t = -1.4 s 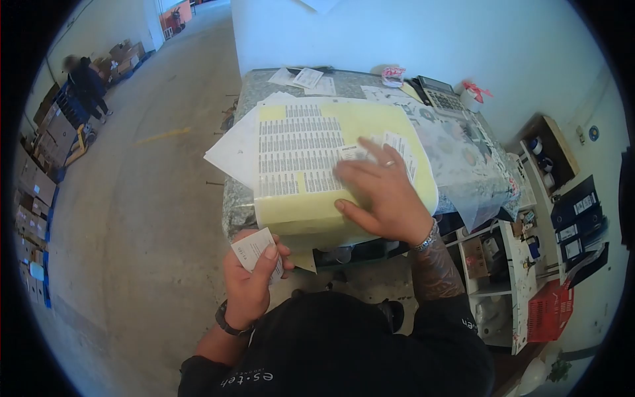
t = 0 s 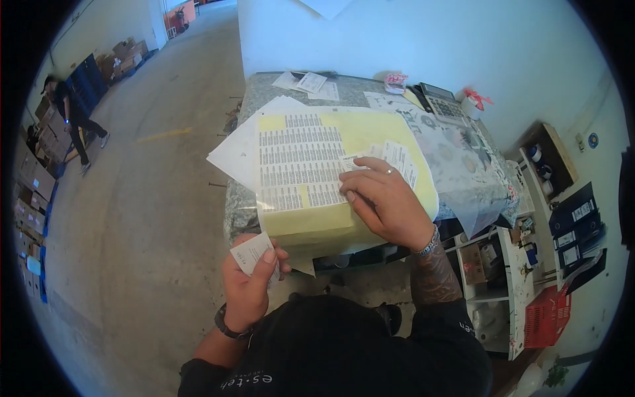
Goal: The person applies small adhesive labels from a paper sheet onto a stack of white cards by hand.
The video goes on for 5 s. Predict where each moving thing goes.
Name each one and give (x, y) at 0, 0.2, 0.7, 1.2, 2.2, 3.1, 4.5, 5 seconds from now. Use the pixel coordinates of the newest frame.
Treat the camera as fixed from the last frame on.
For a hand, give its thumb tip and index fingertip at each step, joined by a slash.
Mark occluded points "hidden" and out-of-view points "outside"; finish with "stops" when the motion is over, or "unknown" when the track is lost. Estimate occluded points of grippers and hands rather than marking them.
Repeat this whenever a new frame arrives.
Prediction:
white printed card: (255, 256) (255, 254) (258, 255) (288, 251) (290, 257) (286, 259) (277, 246) (273, 262)
small white adhesive label: (342, 193) (342, 193) (352, 186) (302, 244) (299, 244) hidden hidden hidden
left hand: (269, 252)/(272, 244) (270, 252)/(272, 244) (266, 249)/(273, 242) (277, 241)/(295, 231) unknown
right hand: (355, 199)/(350, 191) (355, 202)/(351, 193) (356, 189)/(356, 182) (327, 251)/(315, 246) (317, 257)/(304, 252) (311, 260)/(300, 252) (308, 270)/(293, 259) (311, 285)/(305, 267)

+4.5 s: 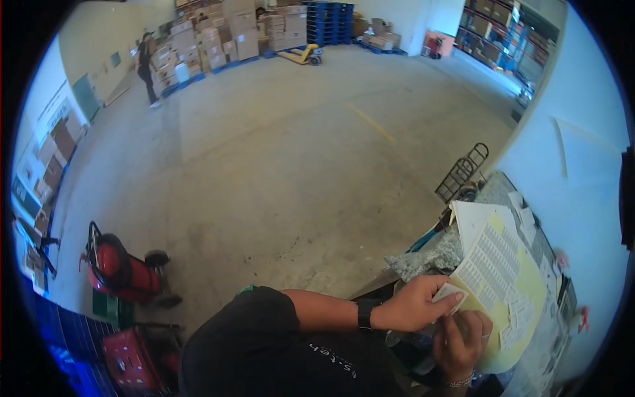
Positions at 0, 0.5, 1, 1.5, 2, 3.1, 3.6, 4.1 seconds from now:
white printed card: (449, 298) (438, 304) (530, 330) hidden hidden hidden hidden hidden
stack of white cards: (546, 313) (546, 313) (546, 313) (546, 326) (544, 332) (560, 336) (543, 360) (530, 384)
left hand: (459, 298)/(460, 296) (448, 295)/(445, 297) (486, 333)/(494, 317) (512, 330)/(529, 300) (493, 346)/(520, 319) (529, 318)/(531, 298) (536, 320)/(542, 317) (511, 339)/(525, 339)
right hand: (443, 328)/(449, 314) (442, 338)/(459, 325) (524, 340)/(539, 327) (501, 341)/(535, 311) (502, 347)/(534, 315) (537, 338)/(553, 315) (511, 359)/(535, 332) outside/(520, 371)

